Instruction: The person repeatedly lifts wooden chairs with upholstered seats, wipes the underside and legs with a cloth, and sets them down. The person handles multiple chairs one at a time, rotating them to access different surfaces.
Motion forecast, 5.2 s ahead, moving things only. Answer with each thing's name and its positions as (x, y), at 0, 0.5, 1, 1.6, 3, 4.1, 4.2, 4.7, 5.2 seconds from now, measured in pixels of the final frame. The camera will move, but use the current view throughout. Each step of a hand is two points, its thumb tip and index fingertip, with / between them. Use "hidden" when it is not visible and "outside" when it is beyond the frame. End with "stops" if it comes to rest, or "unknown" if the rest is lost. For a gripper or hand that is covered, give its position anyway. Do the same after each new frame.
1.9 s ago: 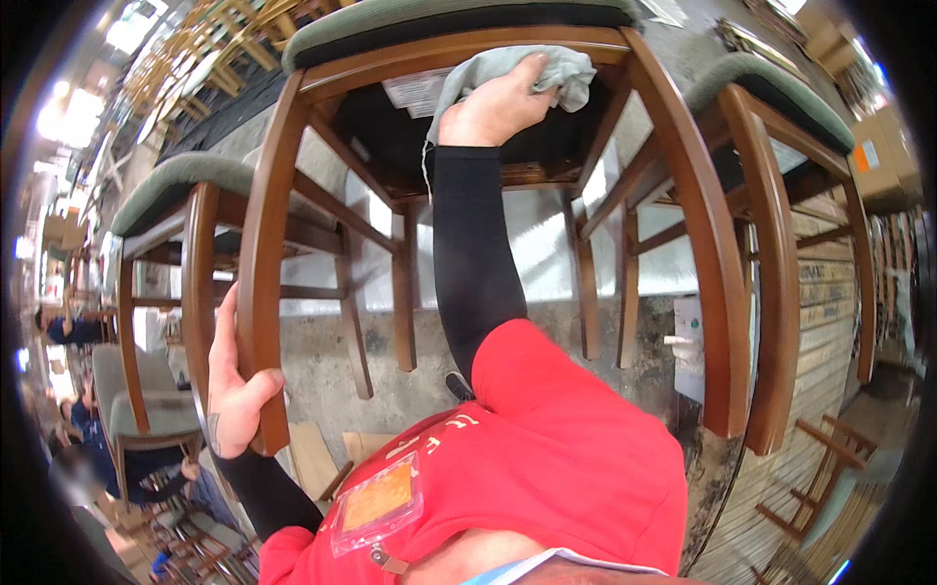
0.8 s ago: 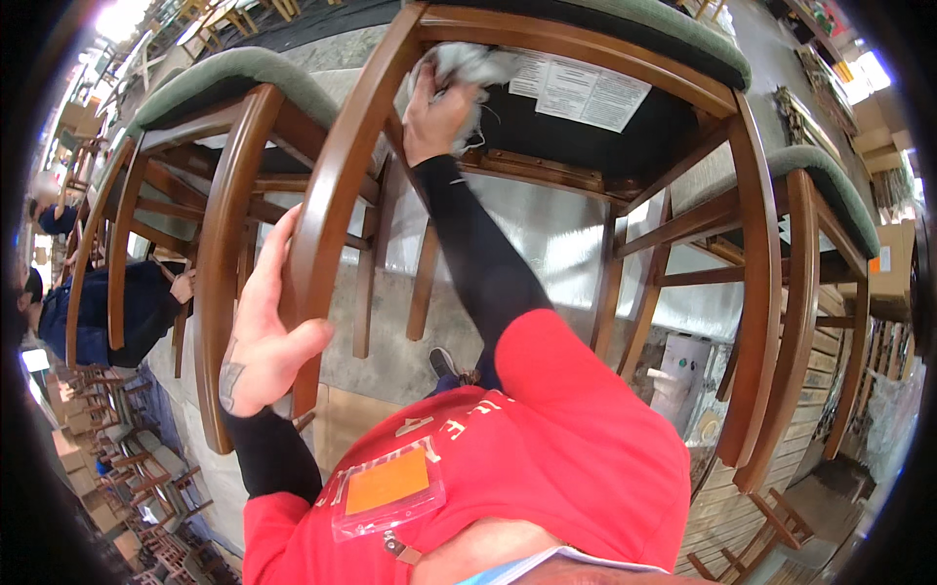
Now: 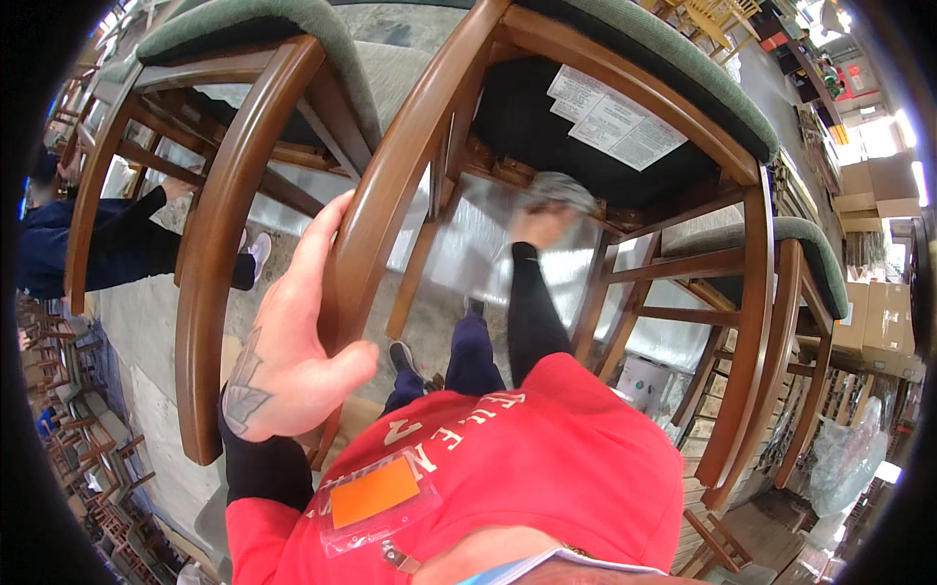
wooden chair with green padded seat: (761, 307) (761, 307) (761, 307) (761, 307) (783, 360) (731, 299) (711, 283) (740, 312) (737, 316)
wooden chair with green padded seat: (586, 146) (596, 130) (567, 161) (596, 185) (738, 276) stops
gray wiping cloth: (559, 193) (592, 208) (599, 32) (344, 324) hidden hidden hidden hidden hidden
left hand: (358, 346)/(346, 196) (353, 339)/(343, 196) (347, 264)/(353, 190) (302, 309)/(374, 279) (748, 371)/(744, 368) (652, 298)/(631, 300) (646, 276)/(615, 282) (660, 240)/(631, 245) (669, 235)/(645, 236)
right hand: (529, 201)/(547, 196) (568, 212)/(578, 211) (575, 52)/(595, 46) (398, 435)/(397, 408) (798, 437)/(795, 433) (795, 376)/(787, 363) (803, 362)/(795, 338) (808, 340)/(817, 339) (803, 332)/(795, 330)

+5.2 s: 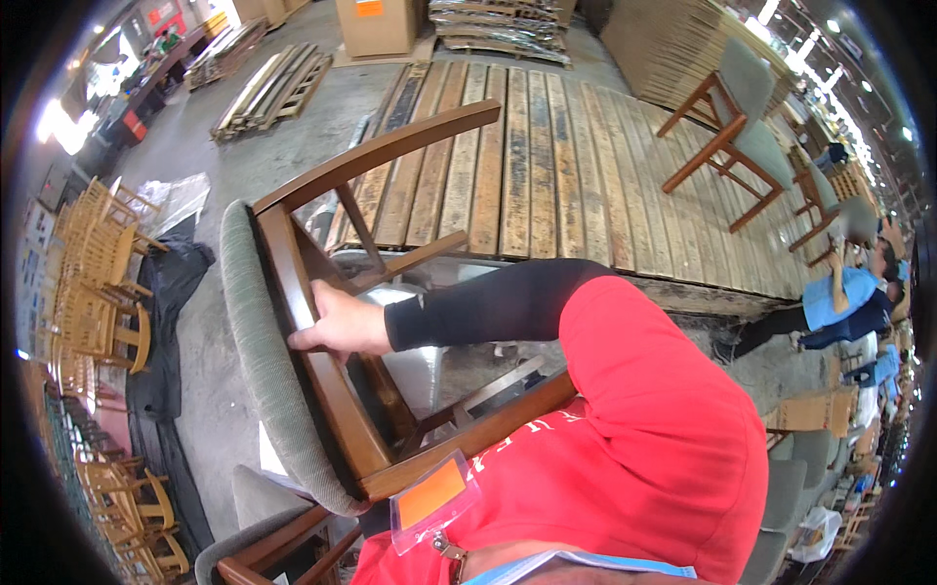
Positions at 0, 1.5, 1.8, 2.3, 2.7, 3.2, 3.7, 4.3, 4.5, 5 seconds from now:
wooden chair with green padded seat: (337, 366) (487, 66) stops
wooden chair with green padded seat: (278, 553) (278, 553) (278, 553) outside outside (312, 450) (316, 431) (303, 451) (300, 448) (292, 444)
gray wiping cloth: hidden hidden (358, 568) (358, 568) (358, 568) (358, 568) (390, 539) (449, 479) (474, 451) (470, 562)
left hand: (299, 469)/(313, 455) (470, 195)/(465, 202) (499, 478)/(509, 490) outside outside outside (463, 554)/(408, 562) (458, 531)/(408, 550) (441, 517)/(399, 526) outside
right hand: (290, 344)/(304, 312) (548, 65)/(547, 73) (510, 282)/(521, 286) outside (318, 547)/(318, 544) (388, 265)/(366, 295) (371, 396)/(360, 395) (410, 410)/(399, 401) (449, 405)/(447, 410) (443, 538)/(432, 544)

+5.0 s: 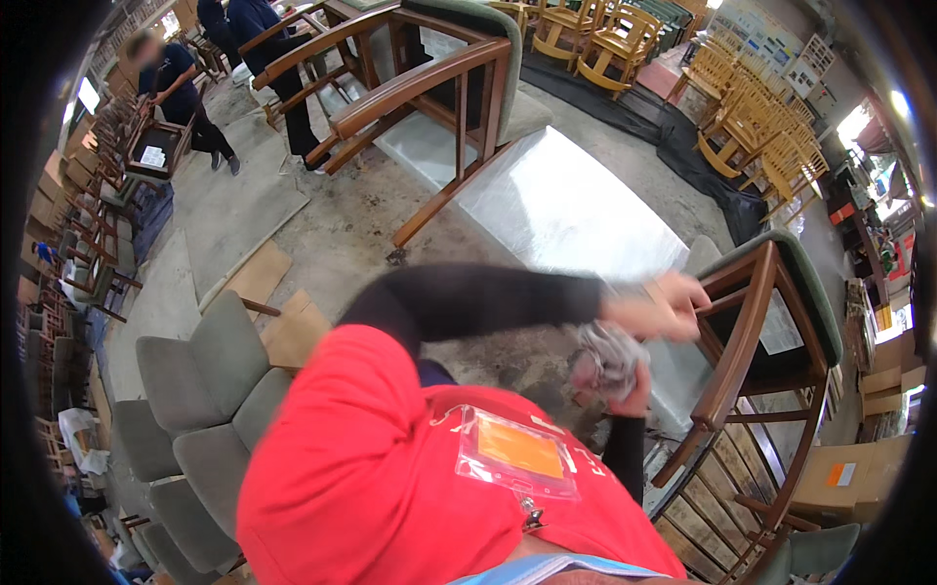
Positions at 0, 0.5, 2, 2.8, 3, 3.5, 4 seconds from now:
wooden chair with green padded seat: (447, 80) (432, 72) (626, 172) (607, 150) (614, 148) (610, 147) (607, 142)
gray wiping cloth: (606, 360) (415, 222) (610, 338) (640, 166) (678, 158) (679, 205) (628, 163)
left hand: (682, 323)/(690, 299) (292, 55)/(283, 40) (465, 129)/(467, 128) (448, 135)/(495, 118) (439, 139)/(486, 127) (434, 132)/(480, 123) (435, 135)/(474, 128)
right hand: (633, 356)/(612, 335) (408, 135)/(392, 128) (666, 335)/(650, 310) (687, 304)/(720, 304) (720, 237)/(744, 239) (711, 194)/(735, 179) (695, 320)/(730, 313)

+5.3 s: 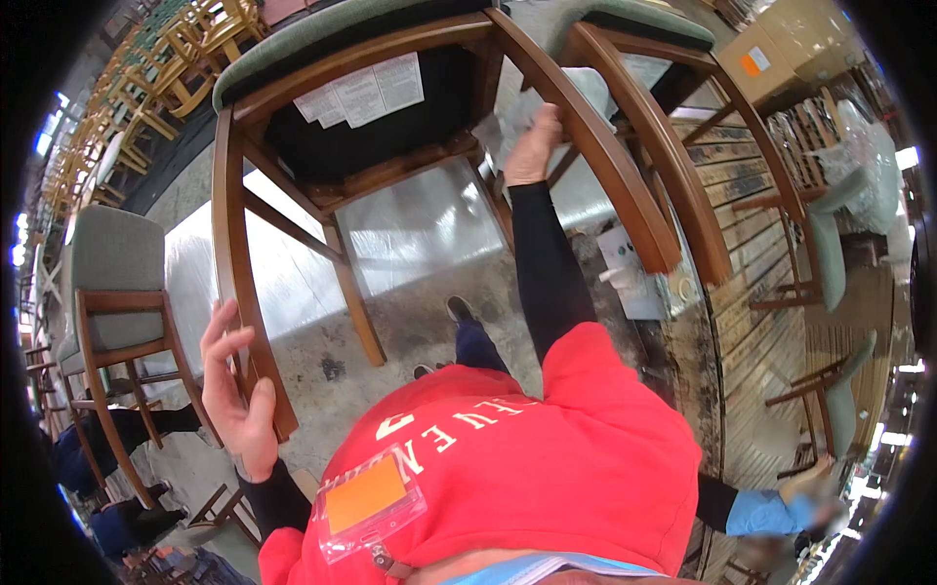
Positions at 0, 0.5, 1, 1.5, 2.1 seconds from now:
wooden chair with green padded seat: (373, 117) (371, 112) (355, 127) (348, 123) (350, 111)
gray wiping cloth: (564, 99) (505, 105) (498, 130) (485, 191) (258, 213)
left hand: (260, 390)/(252, 340) (261, 398)/(253, 369) (268, 403)/(260, 378) (276, 401)/(241, 339) (194, 469)/(147, 410)
right hand: (527, 118)/(545, 108) (493, 78)/(535, 59) (487, 114)/(505, 94) (490, 216)/(492, 213) (207, 217)/(206, 197)

